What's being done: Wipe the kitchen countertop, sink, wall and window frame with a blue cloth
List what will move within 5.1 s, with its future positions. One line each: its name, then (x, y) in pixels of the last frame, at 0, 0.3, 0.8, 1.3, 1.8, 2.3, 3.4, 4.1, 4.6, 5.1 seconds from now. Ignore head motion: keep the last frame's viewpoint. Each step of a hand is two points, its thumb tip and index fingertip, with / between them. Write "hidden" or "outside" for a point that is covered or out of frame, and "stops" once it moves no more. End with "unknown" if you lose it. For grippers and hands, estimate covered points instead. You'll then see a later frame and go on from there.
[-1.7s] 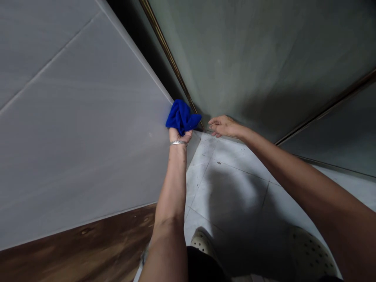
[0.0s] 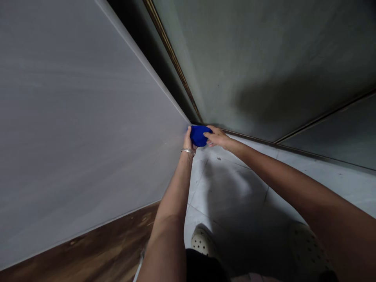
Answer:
blue cloth: (200, 136) (200, 132) (197, 129) (197, 129) (198, 130) (198, 130) (197, 131) (196, 126) (199, 137) (191, 131)
right hand: (204, 134)/(203, 128) (204, 130)/(204, 124) (200, 126)/(201, 122) (199, 126)/(200, 123) (200, 127)/(202, 124) (201, 127)/(202, 125) (201, 130)/(203, 127) (200, 123)/(203, 120) (203, 135)/(204, 133) (191, 129)/(194, 124)

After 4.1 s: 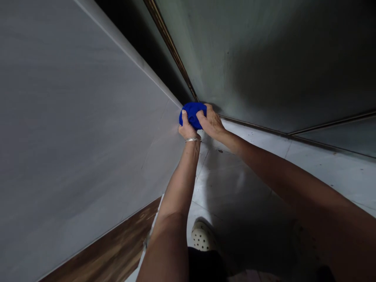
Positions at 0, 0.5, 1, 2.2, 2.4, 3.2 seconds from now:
blue cloth: (193, 114) (198, 128) (188, 123) (184, 121) (184, 121) (186, 124)
left hand: (183, 110)/(187, 114) (192, 122)/(194, 124) unknown
right hand: (199, 111)/(202, 106) (202, 126)/(204, 123) (188, 121)/(191, 113) (186, 122)/(189, 111) (185, 122)/(190, 110) (187, 125)/(190, 114)

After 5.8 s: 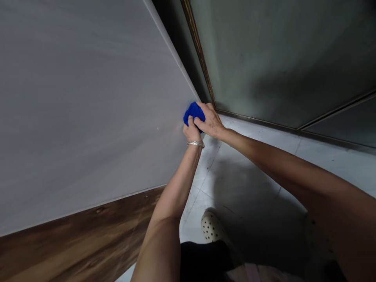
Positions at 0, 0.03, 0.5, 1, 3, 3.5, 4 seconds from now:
blue cloth: (194, 113) (194, 113) (184, 130) (175, 182) (233, 197) (238, 199) (239, 206)
right hand: (195, 119)/(194, 102) (194, 119)/(193, 103) (187, 138)/(181, 121) (181, 187)/(176, 181) (191, 162)/(182, 153) (190, 142)/(185, 129) (192, 158)/(190, 140)

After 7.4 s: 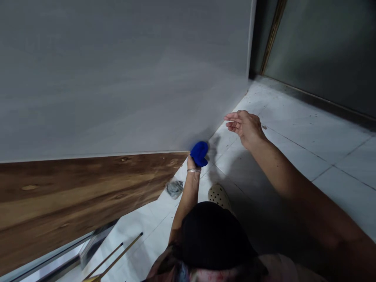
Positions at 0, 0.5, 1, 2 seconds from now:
blue cloth: (200, 154) (196, 160) (192, 166) (176, 148)
right hand: (235, 112)/(229, 116) (232, 111)/(227, 117) (228, 119)/(224, 123) (234, 113)/(230, 116)

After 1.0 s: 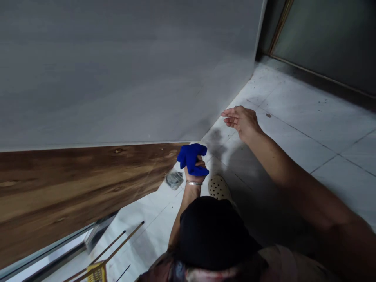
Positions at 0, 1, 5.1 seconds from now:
blue cloth: (192, 158) (174, 139) (233, 109)
left hand: (192, 154)/(198, 155) (171, 133)/(176, 125) (232, 97)/(230, 99)
right hand: (231, 107)/(226, 112) (238, 100)/(233, 103) (244, 69)/(248, 30)

